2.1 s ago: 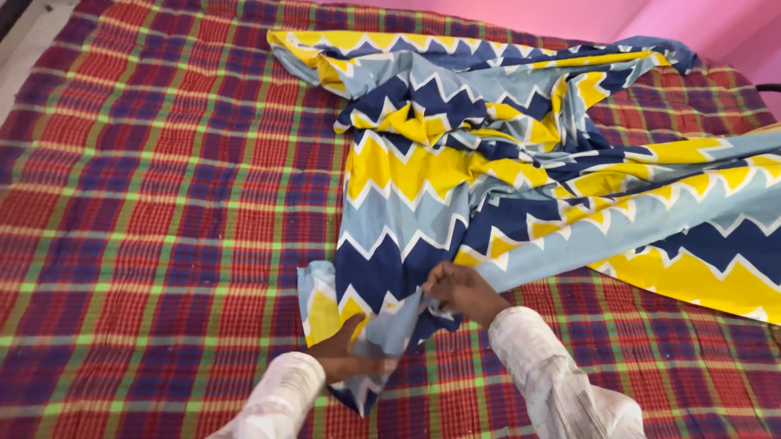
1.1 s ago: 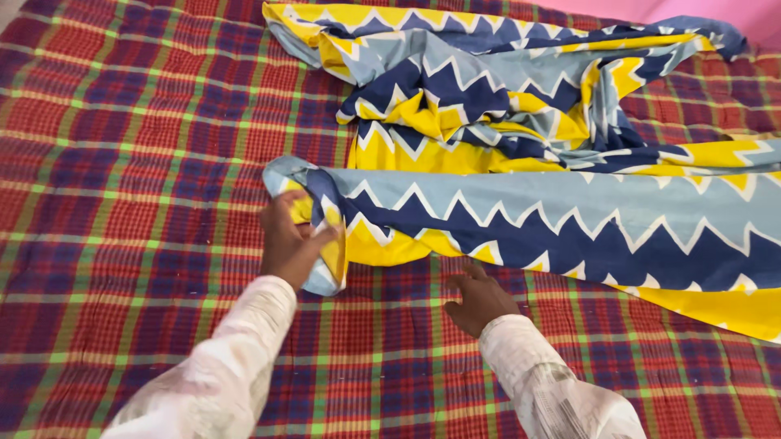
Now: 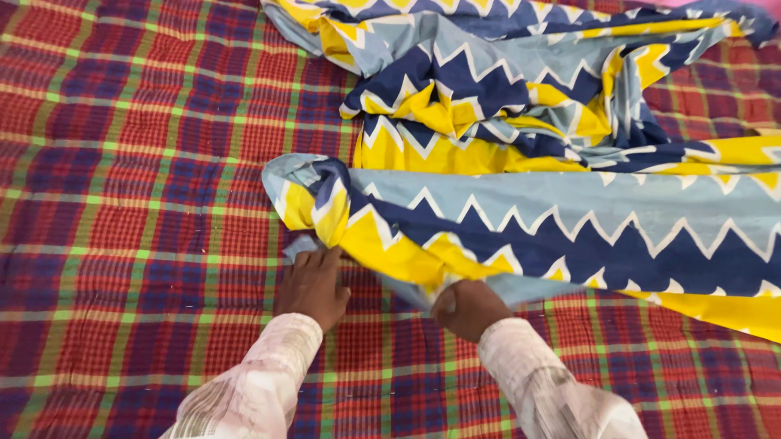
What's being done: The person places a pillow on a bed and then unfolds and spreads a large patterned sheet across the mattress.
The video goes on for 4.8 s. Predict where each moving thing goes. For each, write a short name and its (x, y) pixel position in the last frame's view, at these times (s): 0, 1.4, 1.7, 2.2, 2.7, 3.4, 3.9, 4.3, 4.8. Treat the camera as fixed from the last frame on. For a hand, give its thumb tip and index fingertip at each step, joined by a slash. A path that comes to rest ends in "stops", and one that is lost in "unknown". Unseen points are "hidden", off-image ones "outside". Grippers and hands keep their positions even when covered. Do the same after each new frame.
yellow, navy and grey zigzag sheet: (525, 165) (555, 180) (570, 189) (576, 185) (565, 189) (580, 175) stops
left hand: (340, 286)/(340, 247) (317, 327)/(310, 308) (308, 339)/(308, 321) (288, 330)/(297, 307) (288, 338)/(284, 314) (269, 330)/(250, 307) (181, 329)/(150, 311) (7, 327)/outside outside
right hand: (445, 318)/(441, 311) (445, 360)/(452, 355) (448, 374)/(455, 366) (439, 390)/(443, 375) (422, 392)/(428, 376) (394, 373)/(420, 351) (309, 402)/(338, 361) (167, 364)/(192, 328) outside

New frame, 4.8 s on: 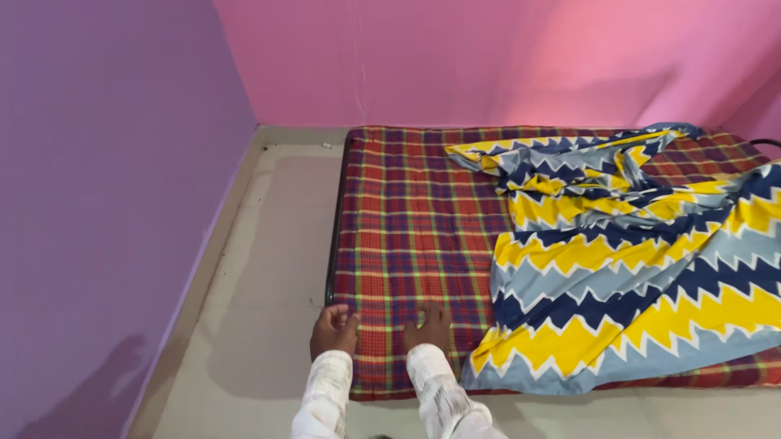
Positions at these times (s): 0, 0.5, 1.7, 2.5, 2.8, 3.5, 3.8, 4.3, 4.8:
yellow, navy and grey zigzag sheet: (616, 238) (616, 238) (616, 238) (616, 238) (616, 238) (616, 238) (616, 238) (656, 214) (667, 229)
left hand: (357, 317)/(346, 312) (328, 274)/(320, 266) (343, 196)/(344, 192) (412, 155)/(413, 152) (440, 142)/(441, 138) (485, 127)/(487, 122) (496, 125)/(497, 122) (499, 149)/(506, 143) (503, 147)/(511, 144)
right hand: (412, 323)/(422, 307) (382, 292)/(394, 279) (381, 230)/(393, 225) (443, 174)/(454, 171) (474, 158)/(485, 155) (517, 133)/(532, 125) (523, 132)/(537, 124) (521, 149)/(538, 143) (519, 168)/(538, 167)

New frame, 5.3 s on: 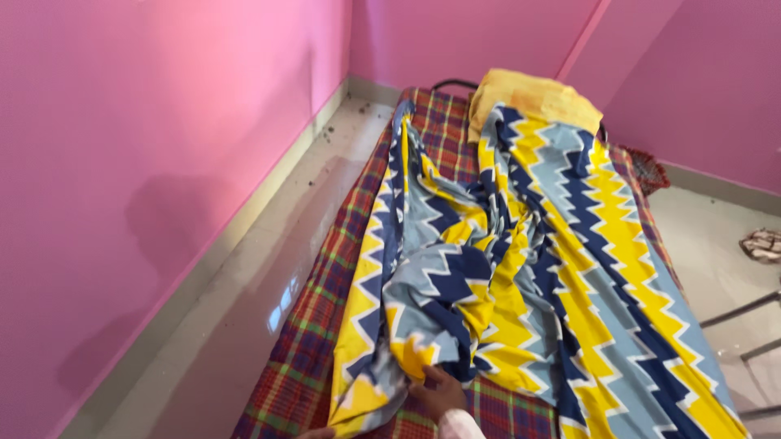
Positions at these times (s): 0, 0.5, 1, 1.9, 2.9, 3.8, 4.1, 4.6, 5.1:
yellow, navy and grey zigzag sheet: (519, 268) (520, 270) (561, 291) (578, 314) (653, 382) (676, 363) (647, 373) (649, 382) (675, 393)
left hand: (316, 395)/(314, 381) (272, 384)/(272, 378) outside outside outside outside outside outside outside
right hand: (413, 386)/(422, 369) (517, 374)/(519, 365) (502, 403)/(506, 383) (458, 437)/outside outside outside outside outside outside

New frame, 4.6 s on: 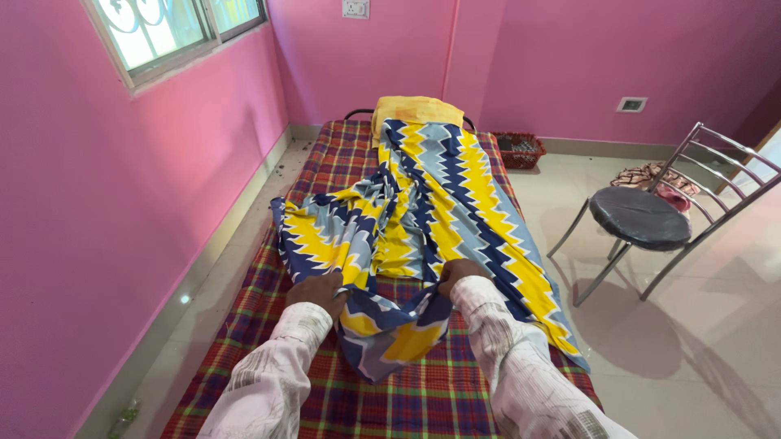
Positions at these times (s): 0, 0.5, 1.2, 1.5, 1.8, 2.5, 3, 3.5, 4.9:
left hand: (347, 293)/(339, 286) (350, 294)/(341, 288) (349, 296)/(337, 284) (347, 291)/(334, 280) (362, 321)/(341, 297) (337, 307)/(340, 290) (316, 327)/(316, 310) (313, 306)/(316, 287) (270, 290)/(276, 276)
right hand: (444, 289)/(443, 280) (431, 291)/(442, 283) (450, 280)/(442, 279) (441, 288)/(440, 280) (431, 289)/(439, 280) (458, 254)/(459, 257) (447, 311)/(451, 292) (491, 289)/(487, 278) (558, 295)/(559, 289)

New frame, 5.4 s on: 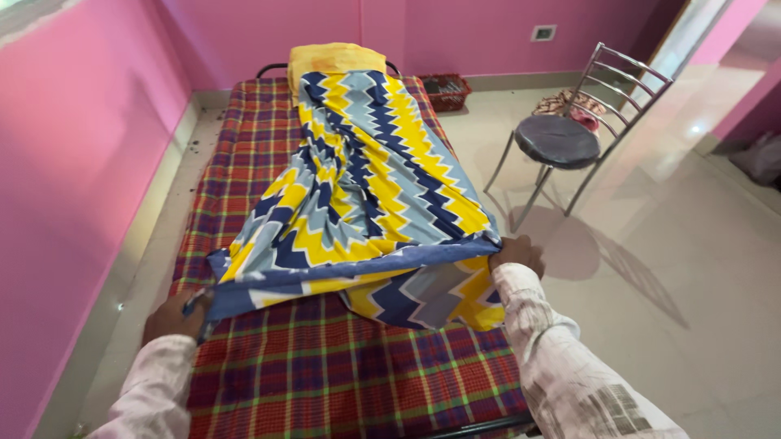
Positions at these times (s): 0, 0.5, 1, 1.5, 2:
yellow, navy and grey zigzag sheet: (360, 201) (362, 208) (347, 213) (353, 246) (341, 265)
left hand: (213, 300)/(199, 305) (221, 353)/(210, 348) (209, 397)/(206, 388) (204, 409)/(199, 394) (204, 421)/(198, 414)
right hand: (493, 249)/(495, 242) (484, 281)/(488, 265) (485, 304)/(494, 296) (493, 341)/(501, 328) (490, 352)/(496, 343)

